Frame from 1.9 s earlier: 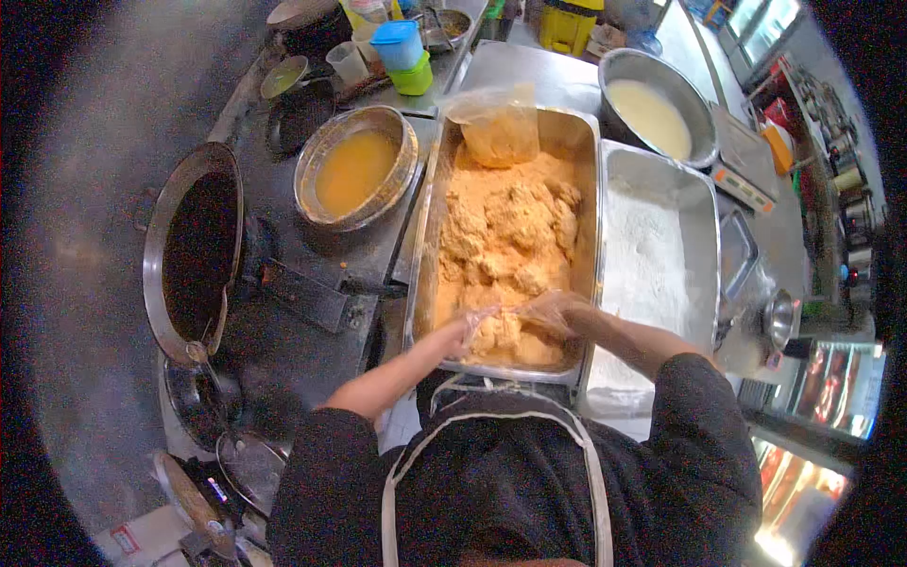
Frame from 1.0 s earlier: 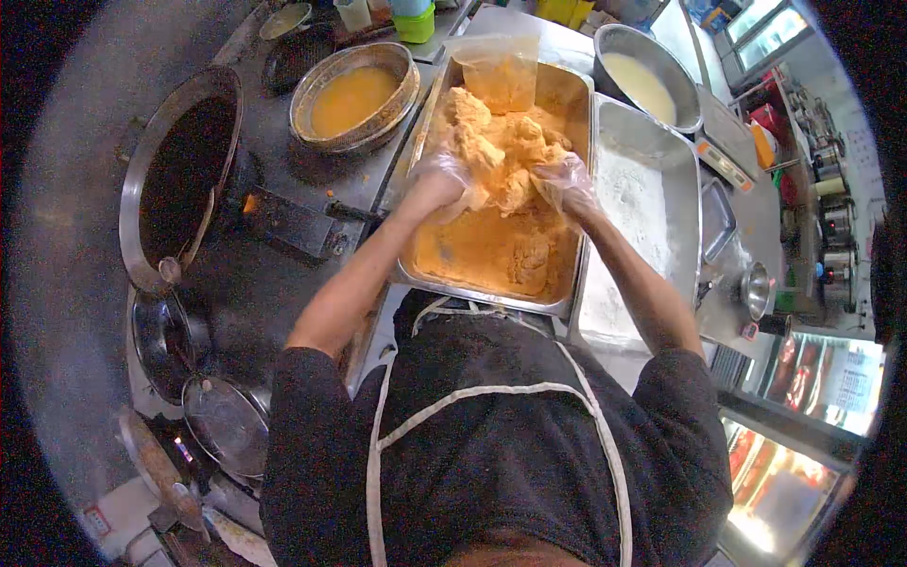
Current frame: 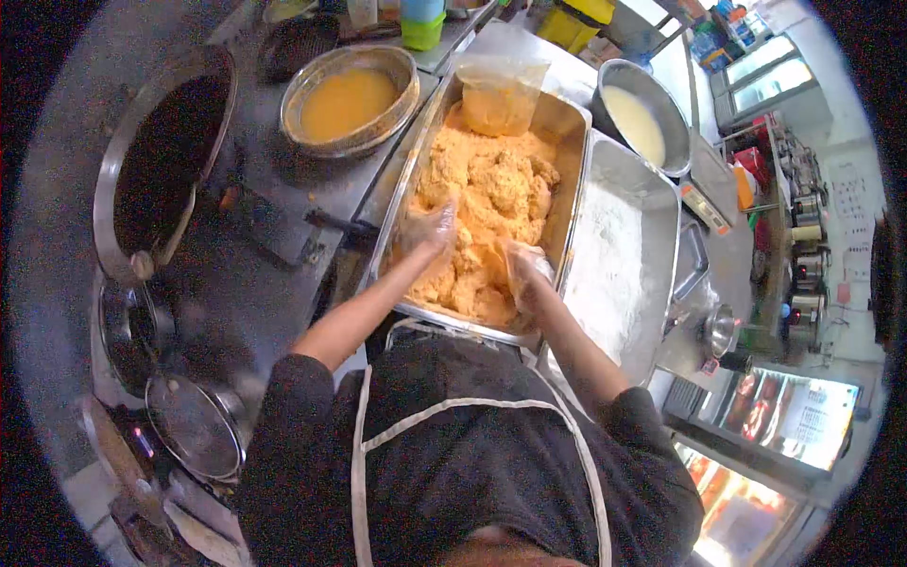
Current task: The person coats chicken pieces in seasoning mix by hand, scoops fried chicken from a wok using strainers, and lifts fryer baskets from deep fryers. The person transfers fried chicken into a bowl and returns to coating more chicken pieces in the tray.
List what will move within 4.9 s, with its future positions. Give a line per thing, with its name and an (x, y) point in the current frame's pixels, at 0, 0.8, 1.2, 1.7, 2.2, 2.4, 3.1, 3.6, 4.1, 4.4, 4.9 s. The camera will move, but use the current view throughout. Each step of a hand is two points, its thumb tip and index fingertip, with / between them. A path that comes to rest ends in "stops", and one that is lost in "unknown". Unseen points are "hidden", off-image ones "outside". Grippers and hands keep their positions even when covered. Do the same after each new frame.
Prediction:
raw chicken pieces in orange coating: (479, 255) (496, 205) (498, 193) (489, 193) (499, 212) (511, 186) (473, 218) (478, 208) stops
left hand: (449, 208)/(439, 215) (481, 152)/(482, 158) (467, 194)/(457, 189) (476, 156)/(464, 152) (504, 178)/(491, 177) (513, 158)/(514, 147) (481, 201)/(476, 187) (523, 280)/(522, 267) (490, 295)/(486, 286) (509, 320)/(519, 298) (479, 365)/(473, 330)
right hand: (509, 256)/(498, 246) (531, 221)/(525, 218) (541, 230)/(544, 205) (512, 155)/(513, 153) (516, 168)/(517, 170) (537, 166)/(534, 162) (497, 265)/(489, 232) (537, 217)/(524, 210) (496, 245)/(484, 235) (525, 238)/(524, 241) (507, 248)/(506, 242)

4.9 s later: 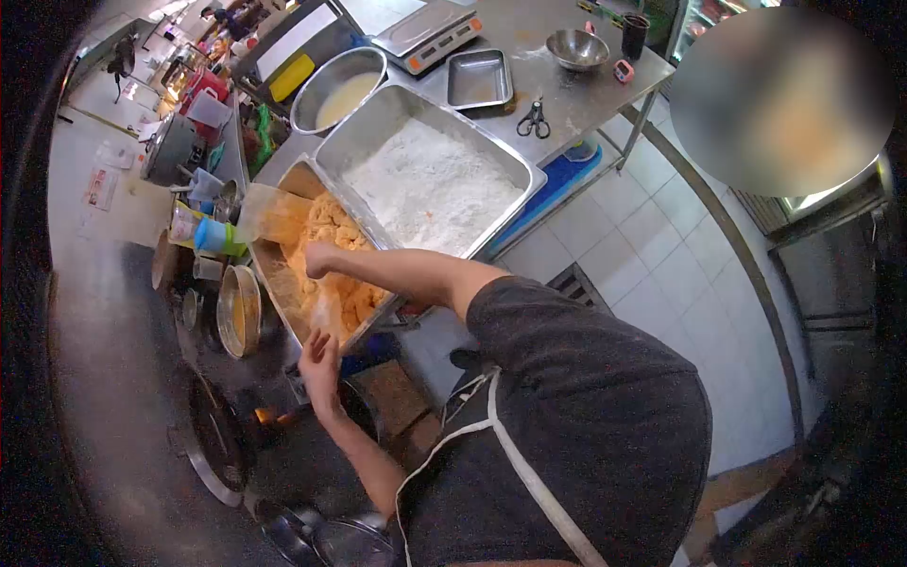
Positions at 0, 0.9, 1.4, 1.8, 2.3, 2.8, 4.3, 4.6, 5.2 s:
large steel strainer with tubular handle: (351, 541) (351, 541) (372, 551) outside outside outside outside outside outside
fine mesh skimmer with flat handle: (296, 539) (296, 539) (296, 539) (301, 542) (251, 563) outside outside outside outside
left hand: (328, 340)/(314, 329) (508, 532)/(504, 528) outside outside outside outside outside unknown
right hand: (318, 271)/(321, 267) (344, 523)/(350, 516) (297, 534)/(299, 528) (293, 542)/(300, 542) (294, 548)/(290, 550) outside outside outside outside

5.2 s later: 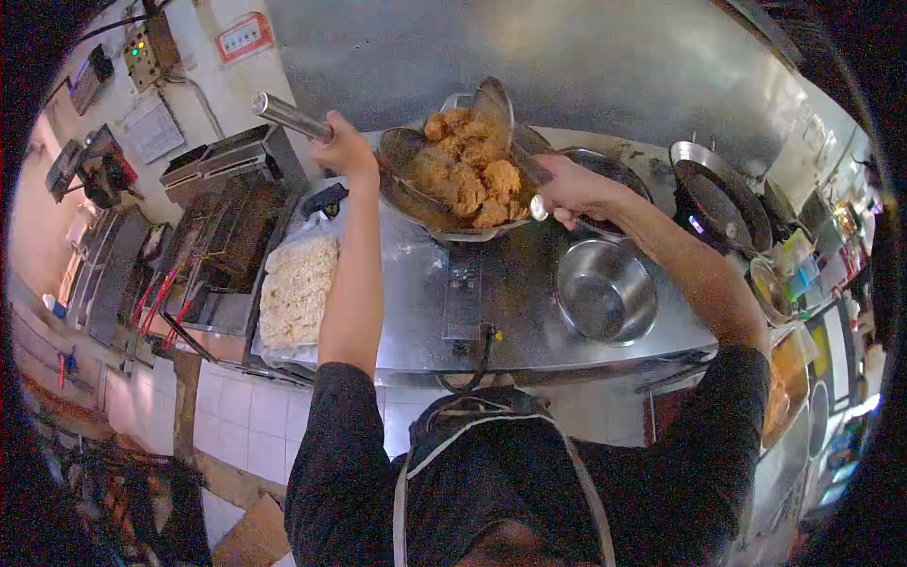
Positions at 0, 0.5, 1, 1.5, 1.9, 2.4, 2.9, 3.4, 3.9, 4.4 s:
large steel strainer with tubular handle: (400, 163) (389, 186) (374, 189) (351, 189) (354, 190) (367, 192) (381, 205) (378, 204) (389, 191) (371, 187)
fine mesh skimmer with flat handle: (495, 116) (435, 140) (481, 124) (508, 149) (498, 165) (488, 134) (409, 116) (462, 91) (567, 129) (549, 136)
large heap of fried chicken pieces: (462, 170) (463, 172) (454, 181) (448, 175) (449, 173) (456, 177) (460, 177) (461, 173) (454, 169) (428, 157)
left hand: (335, 111)/(348, 127) (313, 129)/(328, 143) (287, 137)/(300, 156) (297, 141)/(311, 161) (296, 136)/(311, 156) (305, 156)/(321, 176) (328, 137)/(342, 168) (309, 176)/(322, 194) (268, 177)/(272, 187) (231, 207)/(245, 220)
right hand: (546, 200)/(533, 176) (538, 252)/(509, 194) (593, 229)/(568, 174) (566, 217)/(564, 181) (554, 216)/(549, 189) (554, 207)/(553, 171) (492, 197)/(480, 150) (566, 191)/(560, 148) (645, 245)/(646, 205) (628, 252)/(629, 211)

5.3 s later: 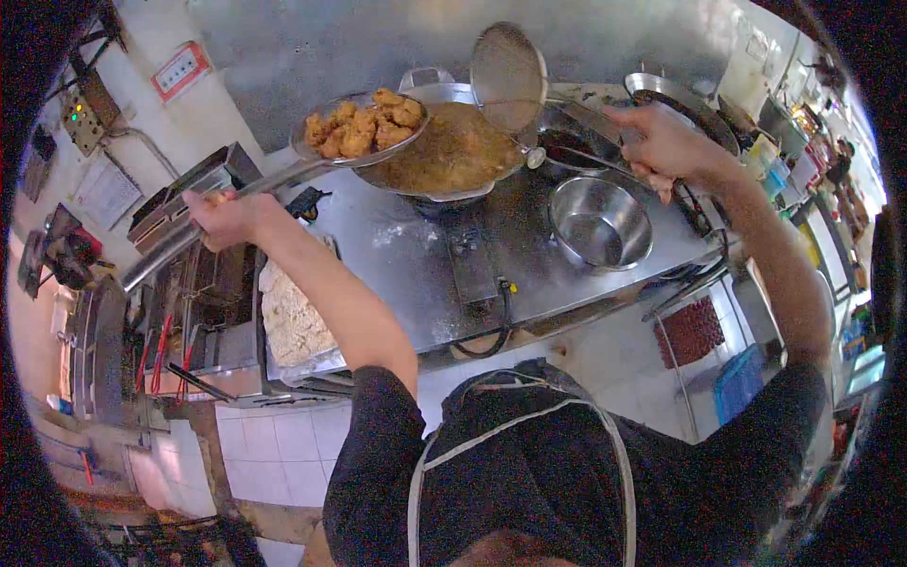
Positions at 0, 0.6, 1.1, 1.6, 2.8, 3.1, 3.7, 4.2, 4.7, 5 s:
large steel strainer with tubular handle: (337, 150) (320, 141) (325, 130) (334, 124) (338, 124) (340, 124) (339, 133) (350, 133) (575, 155) (667, 218)
fine mesh skimmer with flat handle: (510, 81) (477, 126) (469, 147) (421, 178) (463, 122) (475, 117) (480, 115) (509, 87) (666, 113) (715, 126)
large heap of fried chicken pieces: (361, 126) (345, 119) (354, 109) (361, 105) (371, 102) (375, 101) (373, 109) (386, 102) (609, 132) (687, 195)
small bunch of fried chicken pieces: (456, 159) (456, 159) (456, 159) (389, 162) (486, 102) (504, 101) (515, 92) (526, 71) (699, 122) (738, 143)
left hand: (189, 194)/(201, 199) (184, 166)/(191, 178) (190, 146)/(197, 163) (191, 136)/(202, 151) (160, 168)/(174, 165) (158, 167)/(169, 172) (146, 194)/(164, 205) (143, 217)/(155, 216) (344, 235)/(377, 237) (570, 314)/(577, 317)
right hand: (635, 154)/(603, 109) (532, 185)/(515, 171) (500, 193)/(502, 188) (418, 200)/(418, 201) (470, 169)/(476, 172) (465, 156)/(468, 155) (528, 187)/(524, 186) (561, 151)/(557, 144) (718, 166)/(716, 166) (761, 190)/(751, 179)

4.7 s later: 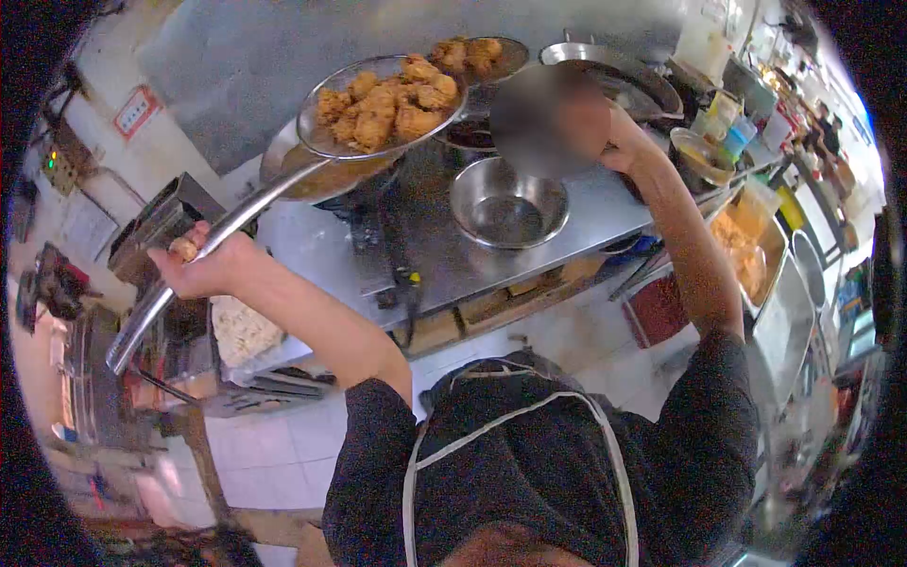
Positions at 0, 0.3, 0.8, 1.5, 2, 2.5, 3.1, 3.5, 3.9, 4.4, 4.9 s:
large steel strainer with tubular handle: (347, 142) (455, 177) (499, 231) (502, 232) (496, 233) (498, 227) (497, 223) (493, 215) (501, 210) (499, 212) (499, 220)
fine mesh skimmer with flat handle: (479, 62) (577, 63) (593, 129) (588, 136) (596, 115) (599, 99) (575, 84) (488, 79) (497, 91) (483, 88) (482, 88)
large heap of fried chicken pieces: (385, 106) (488, 144) (527, 202) (530, 202) (524, 196) (523, 187) (515, 178) (502, 162) (510, 156) (509, 157) (509, 164)
small bunch of fried chicken pieces: (466, 55) (565, 62) (578, 124) (567, 155) (555, 154) (546, 148) (528, 134) (503, 118) (510, 124) stops
single fried chicken piece: hidden hidden hidden hidden hidden hidden hidden hidden (476, 109) (468, 88) (465, 80)
left hand: (150, 253)/(171, 251) (289, 293)/(319, 297) (409, 306)/(428, 308) (425, 300)/(440, 305) (421, 305)/(435, 307) (438, 312)/(448, 305) (469, 312)/(461, 307) (472, 290)/(485, 297) (497, 299)/(494, 293) (497, 301)/(488, 300) (495, 316)/(486, 303)
right hand: (569, 103)/(568, 105) (664, 126)/(650, 116) (702, 196)/(685, 174) (681, 160)/(659, 149) (707, 148)/(680, 130) (699, 142)/(680, 124) (585, 118)/(578, 106) (581, 120)/(574, 121) (565, 120)/(563, 118) (517, 123)/(517, 123) (520, 126)/(516, 126)

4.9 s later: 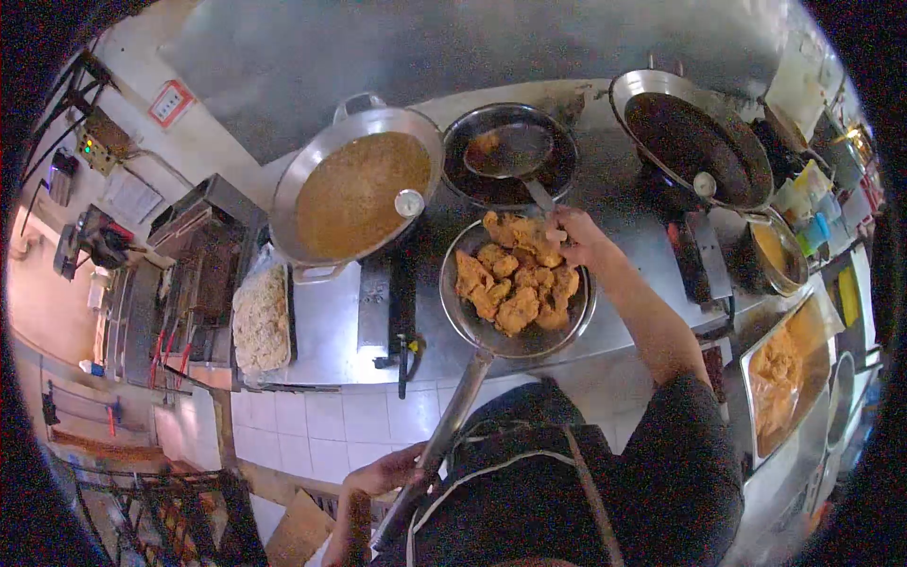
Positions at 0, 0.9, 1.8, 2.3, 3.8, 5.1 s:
large steel strainer with tubular handle: (496, 333) (483, 346) (488, 359) (475, 355) stops
fine mesh skimmer with flat handle: (510, 153) (534, 283) (529, 188) (326, 228) (276, 253) (224, 272)
large heap of fried chicken pieces: (516, 281) (464, 340) (471, 355) (410, 343) stops
single fried chicken piece: (485, 143) (448, 328) hidden hidden hidden hidden
pair of fried chicken pieces: hidden hidden hidden hidden (262, 251) (212, 264)
left hand: (426, 478)/(436, 447) (427, 475)/(444, 452) (401, 472)/(410, 453) (276, 442)/(281, 433) (339, 492)/(346, 486) (339, 480)/(344, 475)
right hand: (552, 212)/(545, 215) (673, 437)/(681, 397) (716, 430)/(733, 367) (373, 256)/(377, 232) (332, 315)/(331, 291) (261, 324)/(259, 312)

